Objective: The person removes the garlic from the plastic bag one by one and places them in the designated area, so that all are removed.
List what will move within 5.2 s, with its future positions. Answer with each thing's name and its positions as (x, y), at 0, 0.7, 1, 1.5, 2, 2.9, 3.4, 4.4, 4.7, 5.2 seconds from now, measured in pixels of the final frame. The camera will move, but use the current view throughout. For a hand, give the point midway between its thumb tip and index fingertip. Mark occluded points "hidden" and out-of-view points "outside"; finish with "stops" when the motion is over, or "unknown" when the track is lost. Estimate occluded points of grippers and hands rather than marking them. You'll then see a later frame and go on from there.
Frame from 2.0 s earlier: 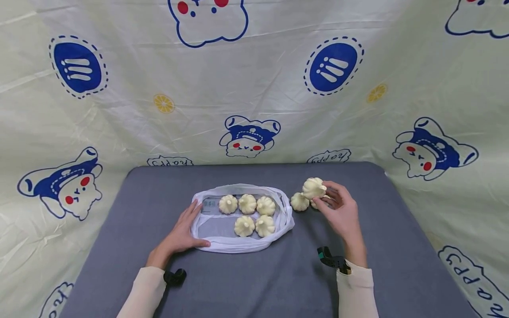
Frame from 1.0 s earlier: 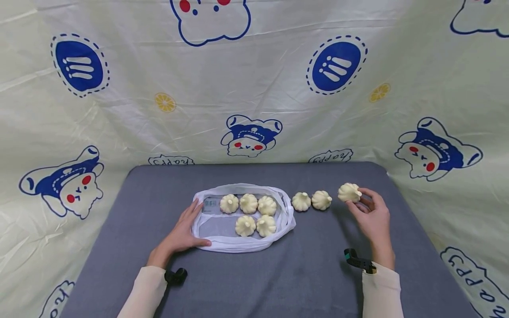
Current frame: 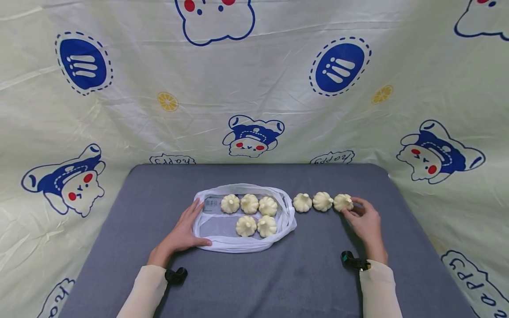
right hand: (354, 203) (353, 203) (353, 203) (353, 203) (360, 191) (277, 190) (243, 189) (237, 198) stops

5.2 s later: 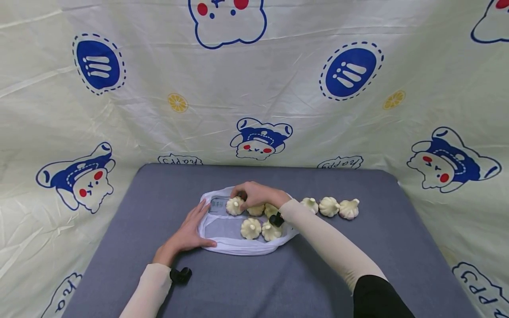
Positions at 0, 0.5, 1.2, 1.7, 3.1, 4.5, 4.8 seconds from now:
white garlic bulb: (235, 206) (234, 208) (231, 207) (231, 208) (231, 191) (296, 209) (309, 215)
right hand: (245, 204) (245, 204) (243, 204) (243, 206) (245, 190) (311, 211) (323, 217)

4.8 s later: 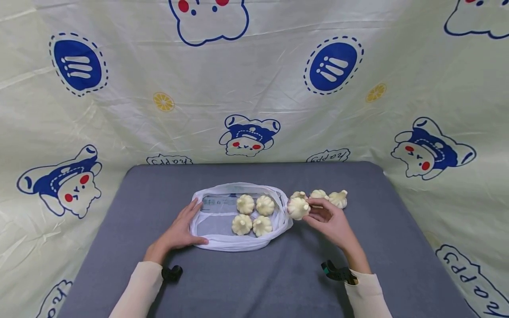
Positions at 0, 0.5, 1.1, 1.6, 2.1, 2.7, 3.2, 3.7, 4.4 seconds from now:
white garlic bulb: (298, 208) (304, 216) (305, 218) (319, 220) (342, 217) (364, 205) (360, 199) stops
right hand: (312, 209) (318, 216) (318, 218) (331, 221) (354, 219) (375, 207) (371, 201) stops

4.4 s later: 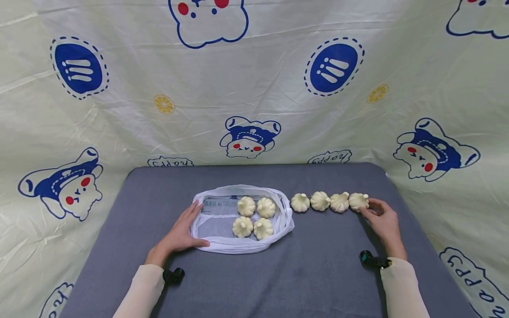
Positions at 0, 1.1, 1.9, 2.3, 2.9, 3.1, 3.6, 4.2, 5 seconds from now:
right hand: (371, 202) (366, 192) (308, 190) (279, 189) (257, 190) (253, 194) (251, 199) (253, 201) (253, 204)

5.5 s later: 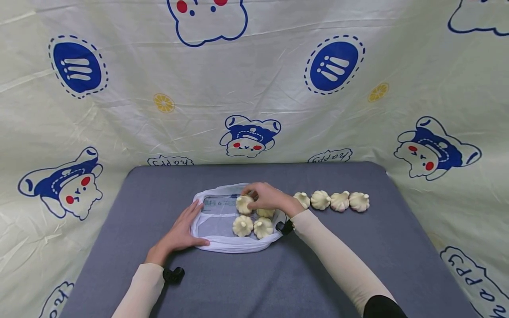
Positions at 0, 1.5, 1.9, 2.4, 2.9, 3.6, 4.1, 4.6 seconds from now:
white garlic bulb: (245, 205) (260, 198) (276, 195) (299, 201) (306, 214) (303, 219) stops
right hand: (253, 201) (273, 195) (290, 194) (313, 201) (320, 213) (317, 217) stops

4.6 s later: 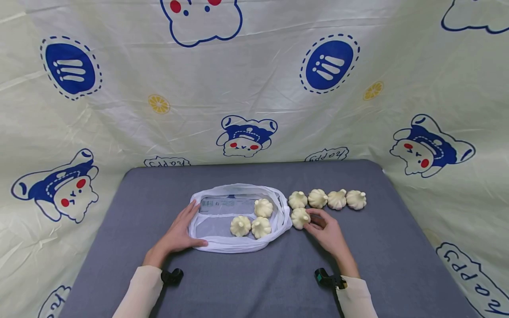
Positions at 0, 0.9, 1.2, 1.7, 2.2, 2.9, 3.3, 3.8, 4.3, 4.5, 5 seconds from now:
right hand: (313, 217) (312, 216) (312, 217) (315, 213) (301, 203) (255, 214) (248, 219) (249, 223) (246, 221) stops

